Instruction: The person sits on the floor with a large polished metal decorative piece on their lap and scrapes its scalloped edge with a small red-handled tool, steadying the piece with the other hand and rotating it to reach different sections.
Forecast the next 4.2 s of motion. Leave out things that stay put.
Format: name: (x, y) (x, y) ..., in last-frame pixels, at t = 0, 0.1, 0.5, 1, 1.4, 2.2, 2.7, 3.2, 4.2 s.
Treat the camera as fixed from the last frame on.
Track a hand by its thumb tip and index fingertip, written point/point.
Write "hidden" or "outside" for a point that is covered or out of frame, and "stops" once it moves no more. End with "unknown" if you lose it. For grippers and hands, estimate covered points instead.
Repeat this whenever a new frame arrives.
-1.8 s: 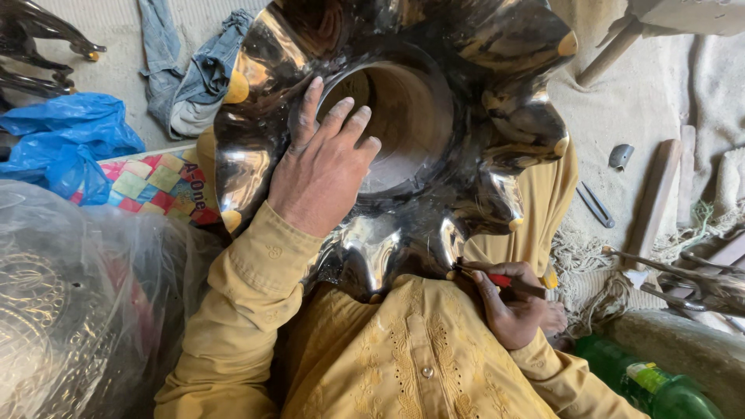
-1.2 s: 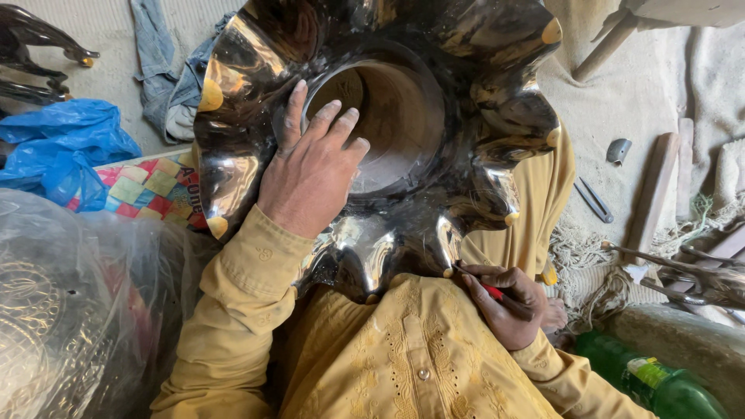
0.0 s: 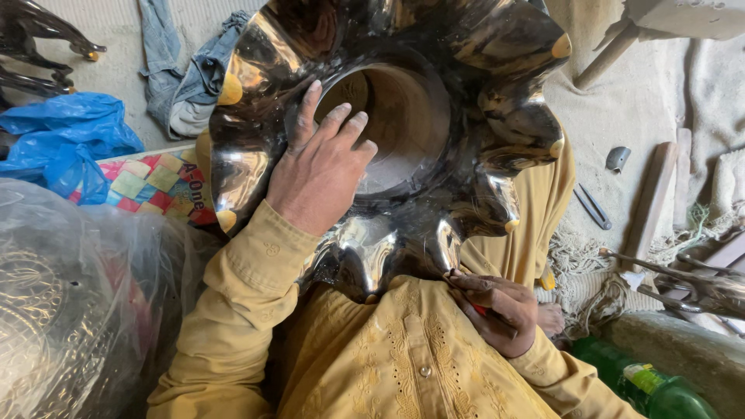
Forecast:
large polished metal vase with scalloped rim: (382, 128) (379, 132) (349, 132) (290, 149) (275, 178) (267, 192) (272, 193) (272, 182) (308, 169)
small red-handled scraping tool: (482, 308) (484, 306) (429, 259) (371, 271) (350, 303) (342, 329) (351, 321) (363, 294) (386, 268)
left hand: (357, 162)/(364, 151) (351, 161)/(363, 154) (327, 163)/(337, 158) (278, 179)/(283, 177) (264, 207)/(268, 204) (252, 225)/(257, 224) (256, 226)/(264, 219) (258, 218)/(268, 212) (286, 204)/(297, 196)
right hand: (458, 299)/(468, 297) (456, 289)/(469, 291) (416, 260)/(418, 249) (353, 270)/(360, 264) (335, 302)/(344, 298) (336, 336)/(328, 324) (355, 330)/(340, 325) (357, 304)/(346, 290) (380, 282)/(370, 268)

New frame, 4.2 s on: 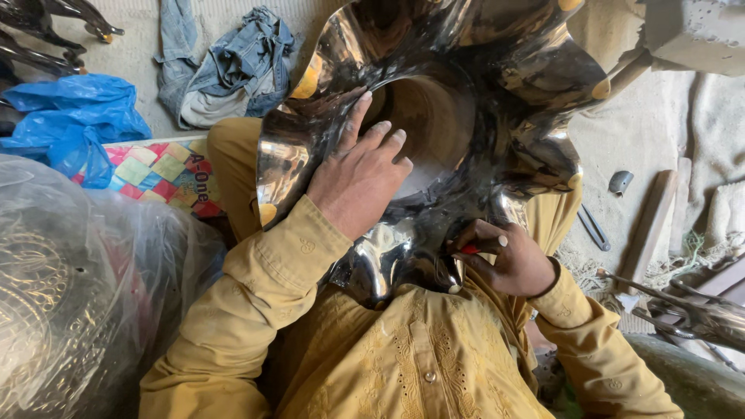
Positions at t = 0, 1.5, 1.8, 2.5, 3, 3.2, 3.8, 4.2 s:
large polished metal vase with scalloped rim: (417, 137) (464, 158) (469, 162) (495, 143) (484, 150) (484, 151) (485, 152) (470, 155)
small red-handled scraping tool: (471, 248) (526, 273) (530, 283) (572, 281) (560, 292) (561, 295) (563, 301) (588, 250)
left hand: (390, 172)/(398, 166) (442, 195)/(446, 184) (449, 199)/(454, 184) (473, 193)/(482, 171) (461, 198)/(471, 177) (461, 199)/(470, 178) (462, 200)/(470, 180) (451, 198)/(465, 173)
right hand: (464, 261)/(455, 246) (507, 275)/(512, 271) (513, 281)/(517, 278) (553, 274)/(562, 275) (539, 283)/(550, 288) (538, 283)/(549, 290) (540, 289)/(555, 297) (567, 229)/(584, 237)

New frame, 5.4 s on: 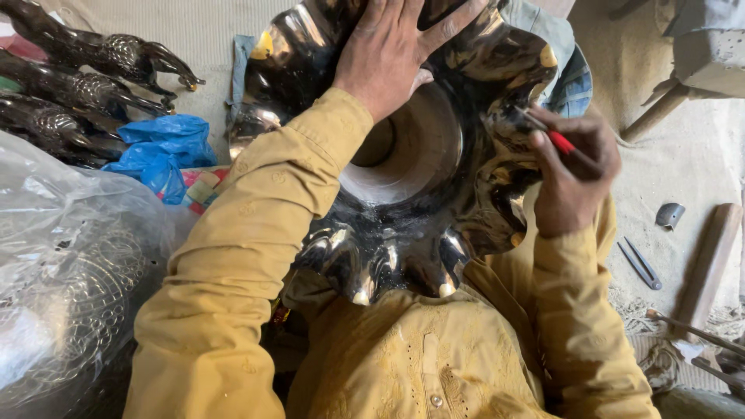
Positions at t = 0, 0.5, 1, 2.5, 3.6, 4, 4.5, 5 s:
large polished metal vase with scalloped rim: (396, 140) (413, 143) (414, 143) (415, 148) (413, 152) stops
small red-handled scraping tool: (561, 142) (471, 236) (464, 233) (458, 259) (457, 250) (453, 262) stops
left hand: (423, 65)/(469, 8) (426, 58)/(484, 48) (440, 55)/(491, 44) (439, 60)/(499, 57) (438, 69)/(496, 59) (449, 76)/(504, 64) (443, 75)/(501, 68) (439, 77)/(497, 74)
right hand: (531, 132)/(552, 130) (455, 240)/(460, 233) (449, 235)/(456, 227) (448, 267)/(448, 259) (447, 262)/(445, 255) (450, 271)/(445, 262) stops

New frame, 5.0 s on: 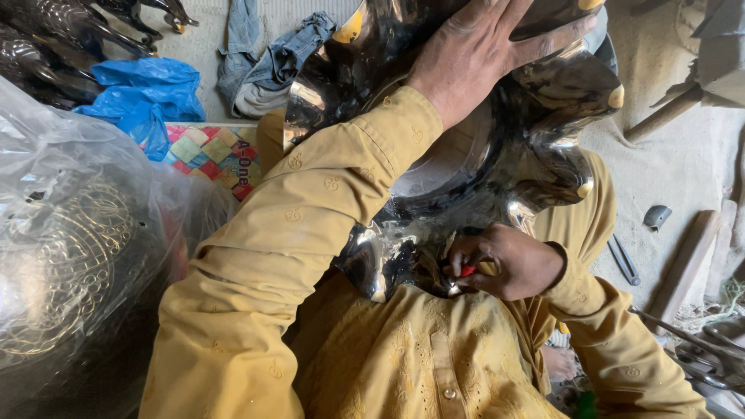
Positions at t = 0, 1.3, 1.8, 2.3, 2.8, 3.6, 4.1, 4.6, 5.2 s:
large polished metal vase with scalloped rim: (433, 136) (429, 128) (431, 122) (430, 123) (429, 118) (425, 120) (426, 120) (429, 113) (434, 102)
small red-handled scraping tool: (468, 270) (471, 239) (477, 244) (472, 242) (477, 243) (488, 264) (498, 285) (507, 306) (526, 329)
left hand: (484, 29)/(575, 32) (487, 17)/(578, 15) (482, 2)/outside (476, 1)/outside outside outside outside outside outside
right hand: (467, 281)/(460, 276) (456, 250)/(460, 238) (459, 255)/(463, 243) (456, 253)/(460, 240) (463, 255)/(461, 242) (469, 271)/(474, 264) (477, 282)/(484, 281) (485, 301)/(498, 295) (502, 312)/(514, 319)

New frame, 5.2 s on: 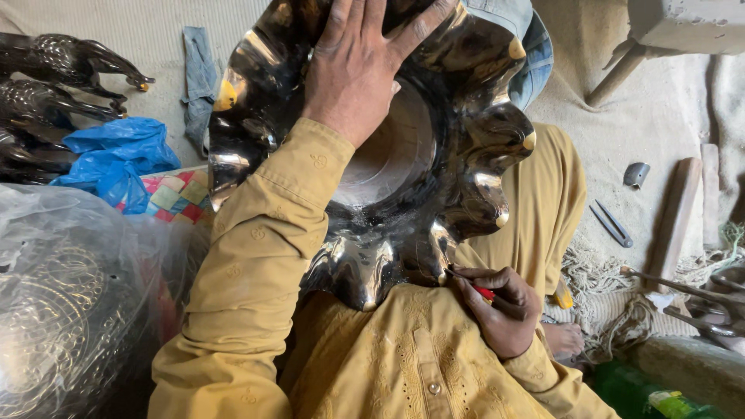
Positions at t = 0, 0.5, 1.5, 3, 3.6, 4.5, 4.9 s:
large polished metal vase with scalloped rim: (372, 142) (373, 148) (381, 147) (381, 135) (382, 133) (380, 130) (377, 127)
small red-handled scraping tool: (485, 293) (489, 298) (480, 274) (460, 261) (462, 265) (467, 236) (457, 227)
left hand: (377, 60)/outside (384, 72)/(438, 6) (371, 52)/(449, 10) (399, 31)/outside (401, 21)/outside (401, 23)/outside (403, 14)/outside
right hand: (466, 284)/(475, 287) (466, 287)/(476, 293) (466, 275)/(469, 265) (445, 266)/(442, 259) (453, 278)/(447, 266) (459, 251)/(449, 239) (449, 242)/(445, 229)

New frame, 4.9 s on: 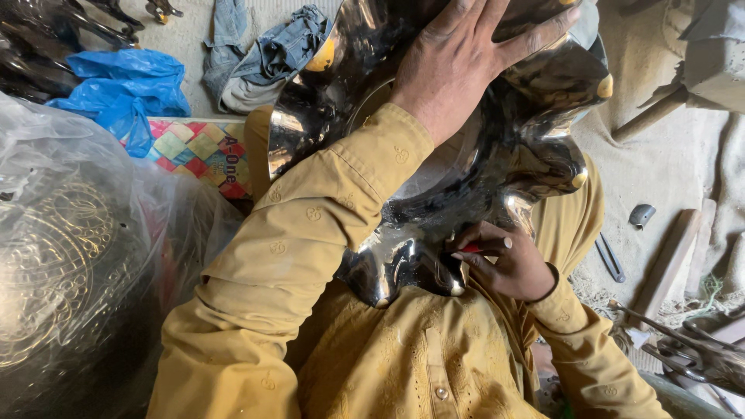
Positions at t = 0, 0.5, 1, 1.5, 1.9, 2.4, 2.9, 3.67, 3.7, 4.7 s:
large polished metal vase with scalloped rim: (419, 140) (419, 137) (420, 138) (426, 136) (428, 136) (431, 134) (434, 132) (430, 122) stops
small red-handled scraping tool: (471, 248) (473, 245) (478, 247) (485, 252) (486, 256) (492, 258) (497, 268) (504, 288) (503, 289) (504, 300)
left hand: (469, 37)/(561, 23) (469, 34)/(558, 24) (466, 34)/(552, 24) (452, 33)/(555, 23) (457, 43)/(552, 21) (461, 47)/(549, 23) (466, 51)/(557, 17) (454, 50)/outside (454, 51)/outside (459, 53)/outside
right hand: (461, 260)/(460, 248) (460, 257)/(459, 244) (464, 261)/(467, 237) (466, 263)/(468, 251) (468, 260)/(473, 256) (473, 262)/(478, 259) (479, 268)/(485, 267) (487, 278)/(495, 280) (486, 278)/(494, 281) (482, 284)/(493, 293)

